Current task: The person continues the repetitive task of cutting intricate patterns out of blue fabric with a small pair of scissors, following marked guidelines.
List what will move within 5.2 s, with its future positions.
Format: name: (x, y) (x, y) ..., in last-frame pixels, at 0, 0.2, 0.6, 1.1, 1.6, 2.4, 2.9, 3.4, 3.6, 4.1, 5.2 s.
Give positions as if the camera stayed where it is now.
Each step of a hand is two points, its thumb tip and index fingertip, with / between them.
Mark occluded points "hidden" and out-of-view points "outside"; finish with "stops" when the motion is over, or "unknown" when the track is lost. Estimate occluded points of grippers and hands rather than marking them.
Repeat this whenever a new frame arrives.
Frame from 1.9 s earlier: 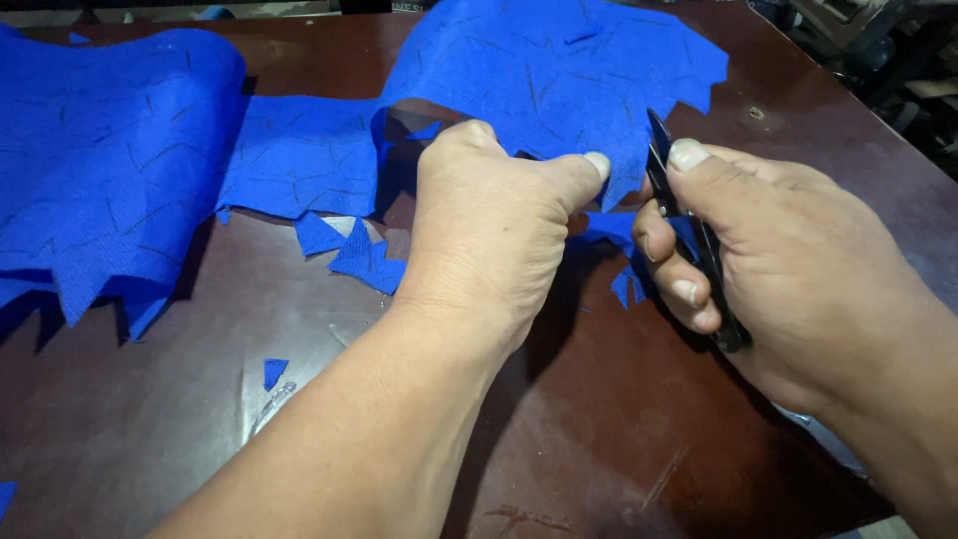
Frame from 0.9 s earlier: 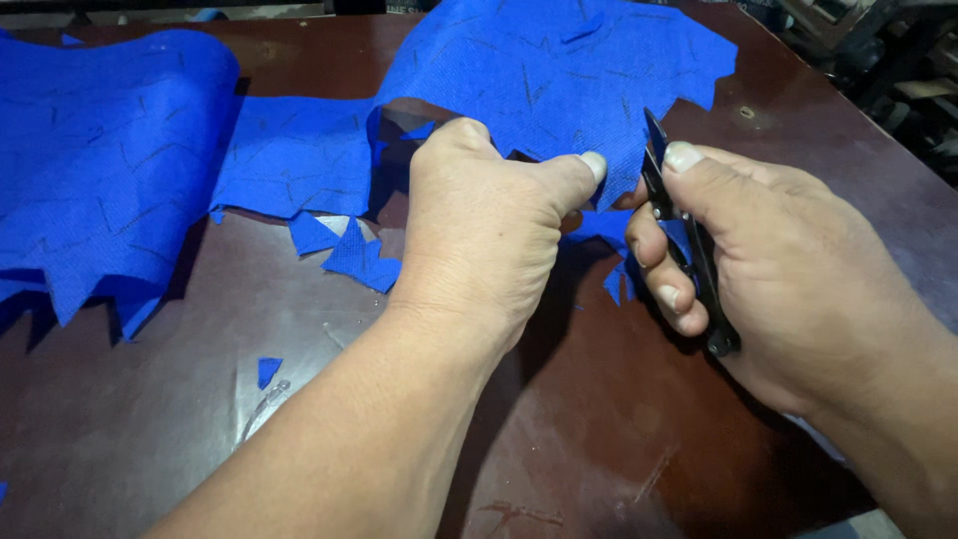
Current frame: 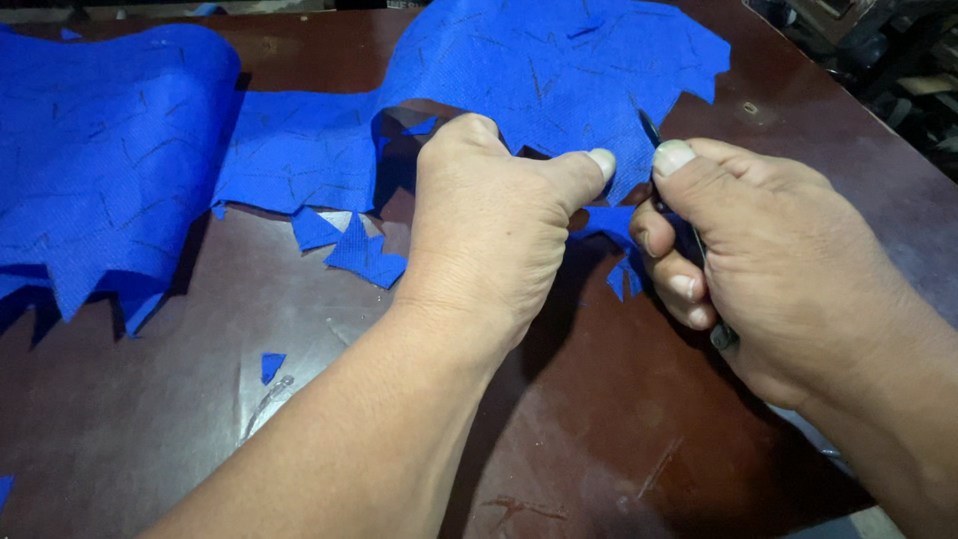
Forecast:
black thread snips: (684, 232) (683, 232) (685, 229) (686, 223) (682, 210) (679, 209) (672, 207) (674, 205) (672, 205) (683, 185) (662, 214)
left hand: (608, 161)/(536, 166) (609, 163)/(528, 167) (620, 165)/(524, 165) (622, 163)/(533, 165) (626, 162)/(534, 165) (626, 155)/(539, 163) (623, 154)/(530, 163) (613, 149)/(536, 150) (611, 140)/(527, 153) (619, 142)/(559, 150) (580, 111)/(574, 141)
right hand: (658, 151)/(667, 201) (658, 151)/(661, 204) (659, 141)/(658, 193) (660, 154)/(677, 195) (663, 126)/(663, 175) (660, 117)/(653, 175) (651, 112)/(663, 166) (653, 115)/(641, 171) (647, 115)/(630, 173) (665, 86)/(650, 150) (638, 114)/(613, 181)

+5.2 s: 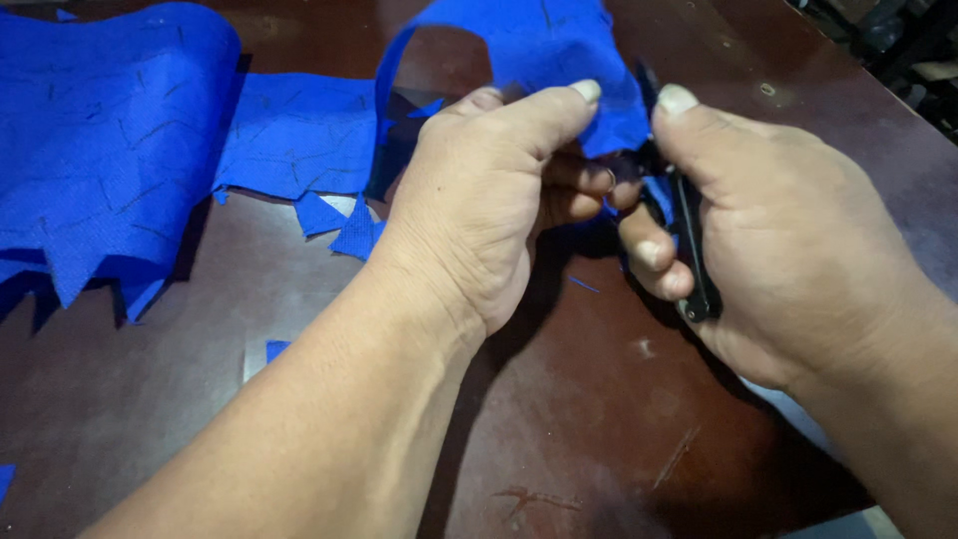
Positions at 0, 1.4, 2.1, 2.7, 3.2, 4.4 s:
black thread snips: (681, 198) (670, 229) (689, 173) (681, 169) (678, 171) (685, 219)
marked blue fabric strip: (539, 45) (512, 55) (538, 61) (535, 60) (534, 62) (474, 64)
left hand: (597, 89)/(590, 120) (599, 95)/(551, 104) (633, 104)/(595, 175) (626, 101)/(610, 155) (625, 102)/(609, 154) (520, 98)/(500, 103)
right hand: (657, 92)/(630, 163) (649, 131)/(617, 195) (682, 67)/(653, 138) (663, 72)/(654, 130) (656, 67)/(646, 126) (637, 128)/(585, 212)

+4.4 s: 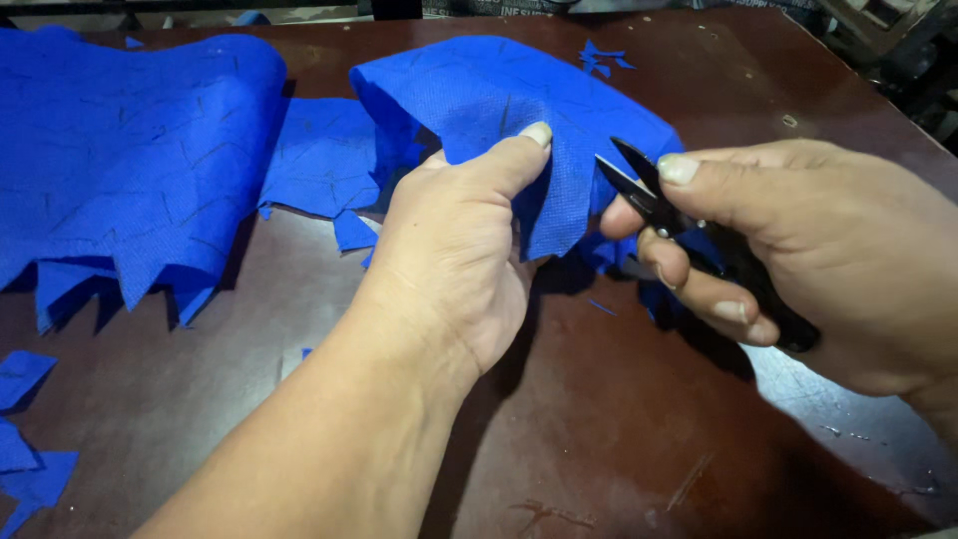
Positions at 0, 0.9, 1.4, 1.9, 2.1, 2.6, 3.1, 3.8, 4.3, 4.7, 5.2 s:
black thread snips: (707, 247) (711, 253) (713, 256) (696, 255) (700, 260) (701, 258) (702, 263) (702, 267) (695, 257) (686, 251) (682, 251)
marked blue fabric strip: (509, 97) (511, 102) (508, 101) (510, 102) (508, 105) (514, 107) (524, 114) stops
left hand: (551, 129)/(531, 134) (539, 122)/(534, 132) (542, 123)/(530, 143) (555, 132)/(552, 153) (573, 138)/(558, 154) (578, 141)/(575, 160) (588, 155)/(595, 173) (593, 154)/(574, 167) (597, 161)/(611, 172) (602, 169)/(581, 166) (605, 167)/(586, 176)
right hand: (661, 160)/(608, 236) (666, 167)/(618, 239) (666, 179)/(617, 244) (649, 173)/(605, 242) (651, 184)/(614, 253) (645, 172)/(611, 247) (647, 176)/(620, 240) (648, 180)/(626, 244) (640, 173)/(624, 237) (632, 164)/(651, 238) (622, 166)/(638, 233)

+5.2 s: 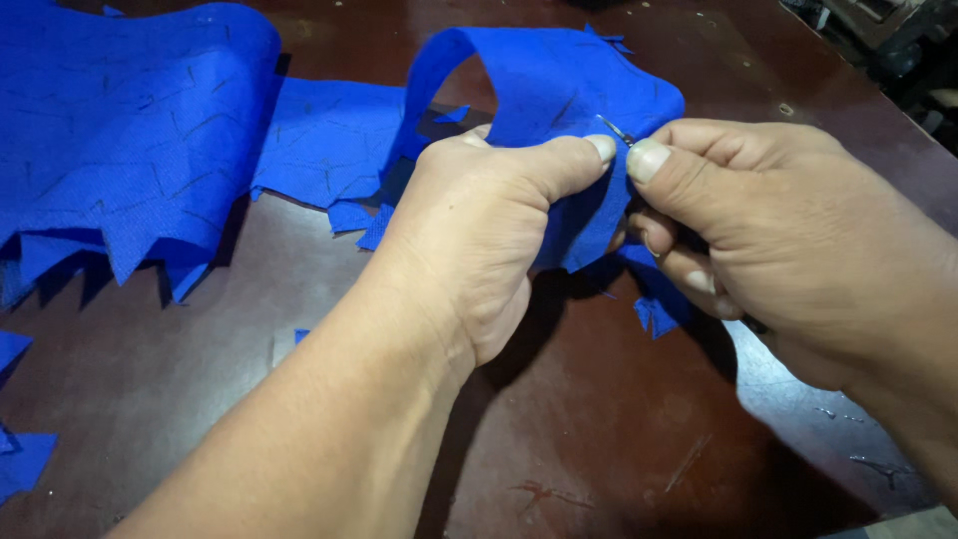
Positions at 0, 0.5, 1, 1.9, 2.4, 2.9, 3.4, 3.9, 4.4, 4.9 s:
black thread snips: (689, 234) (697, 215) (774, 185) (712, 153) (786, 204) (675, 251) (683, 235) (696, 244) (715, 228) (703, 228)
marked blue fabric strip: (542, 90) (530, 73) (530, 79) (534, 81) (536, 74) (542, 68) (555, 69) (567, 65) (612, 49) (591, 57)
left hand: (615, 147)/(596, 155) (566, 109)/(606, 133) (596, 145)/(575, 125) (604, 119)/(583, 103) (573, 93)/(568, 123) (589, 73)/(576, 131) (610, 89)/(565, 131) (635, 116)/(622, 148) (666, 81)/(627, 115) (653, 82)/(604, 116)
right hand: (630, 148)/(645, 215) (661, 120)/(621, 189) (731, 86)/(647, 164) (625, 173)/(632, 147) (788, 101)/(701, 129) (660, 151)/(593, 208) (673, 153)/(624, 193) (682, 157)/(645, 207) (702, 143)/(655, 181) (693, 142)/(672, 196)

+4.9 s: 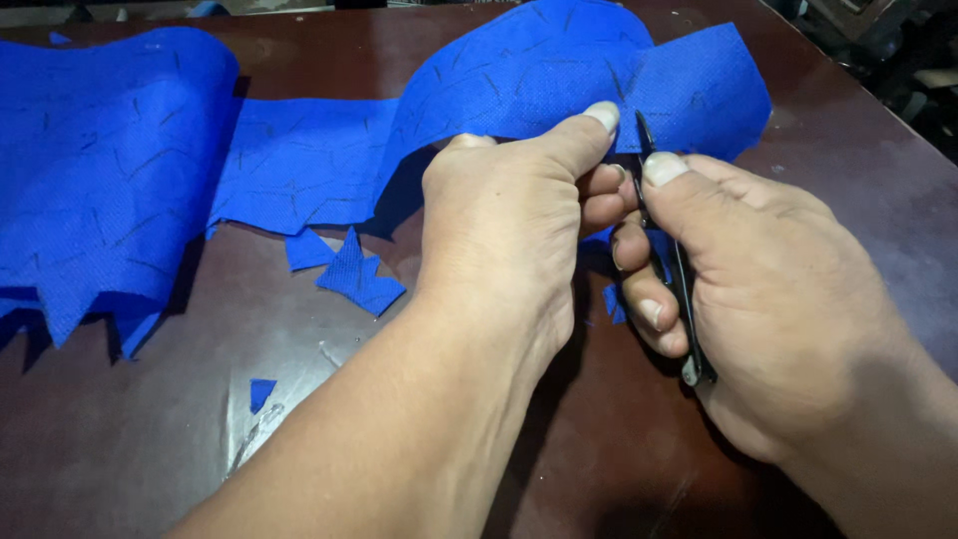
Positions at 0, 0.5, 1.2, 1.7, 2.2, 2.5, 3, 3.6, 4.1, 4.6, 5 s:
black thread snips: (666, 252) (683, 270) (709, 269) (703, 262) (692, 245) (691, 245) (693, 246) (679, 221) (664, 197) (676, 184) (676, 188)
marked blue fabric strip: (539, 78) (544, 86) (563, 94) (572, 100) (574, 99) (572, 98) (573, 107) (562, 107) (544, 91) (549, 81) (548, 90)
left hand: (605, 102)/(557, 138) (621, 104)/(575, 139) (635, 100)/(594, 149) (639, 109)/(599, 153) (640, 109)/(587, 160) (633, 112)/(579, 173) (647, 114)/(595, 173) (645, 109)/(634, 196) (625, 94)/(629, 174) (624, 92)/(635, 156) (633, 103)/(634, 170)
right hand: (652, 161)/(632, 220) (656, 168)/(641, 222) (693, 163)/(672, 218) (691, 163)/(671, 213) (690, 152)/(676, 212) (685, 145)/(663, 228) (681, 146)/(667, 218) (677, 124)/(666, 176) (654, 106)/(645, 166) (665, 82)/(657, 139) (666, 90)/(660, 143)

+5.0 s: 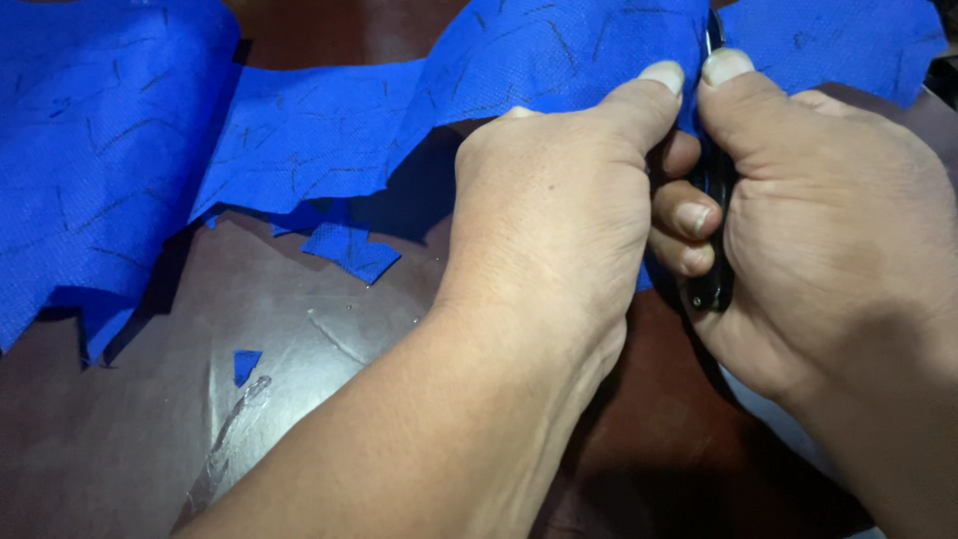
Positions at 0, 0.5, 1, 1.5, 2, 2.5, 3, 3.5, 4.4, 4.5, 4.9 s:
black thread snips: (716, 171) (724, 162) (722, 195) (842, 261) (719, 132) (761, 137) (755, 111) (741, 119) (857, 144) (887, 112) (721, 151)
marked blue fabric strip: (576, 51) (578, 42) (620, 77) (556, 67) (509, 29) (535, 47) (543, 44) (543, 46) (548, 113) (505, 109) (549, 46)
left hand: (676, 68)/(677, 147) (672, 57)/(677, 132) (591, 40)/(598, 92) (498, 27)/(590, 49) outside/(658, 72) (633, 79)/(572, 105) (643, 82)/(596, 96) (644, 88)/(601, 96) (775, 106)/(745, 236) (847, 68)/(762, 188) (567, 53)/(531, 95)
right hand: (709, 56)/(700, 118) (719, 47)/(714, 102) (721, 93)/(696, 137) (862, 184)/(702, 234) (728, 25)/(644, 79) (687, 83)/(721, 189) (667, 52)/(718, 162) (663, 75)/(714, 155) (788, 104)/(829, 130) (803, 67)/(852, 103) (727, 8)/(639, 95)

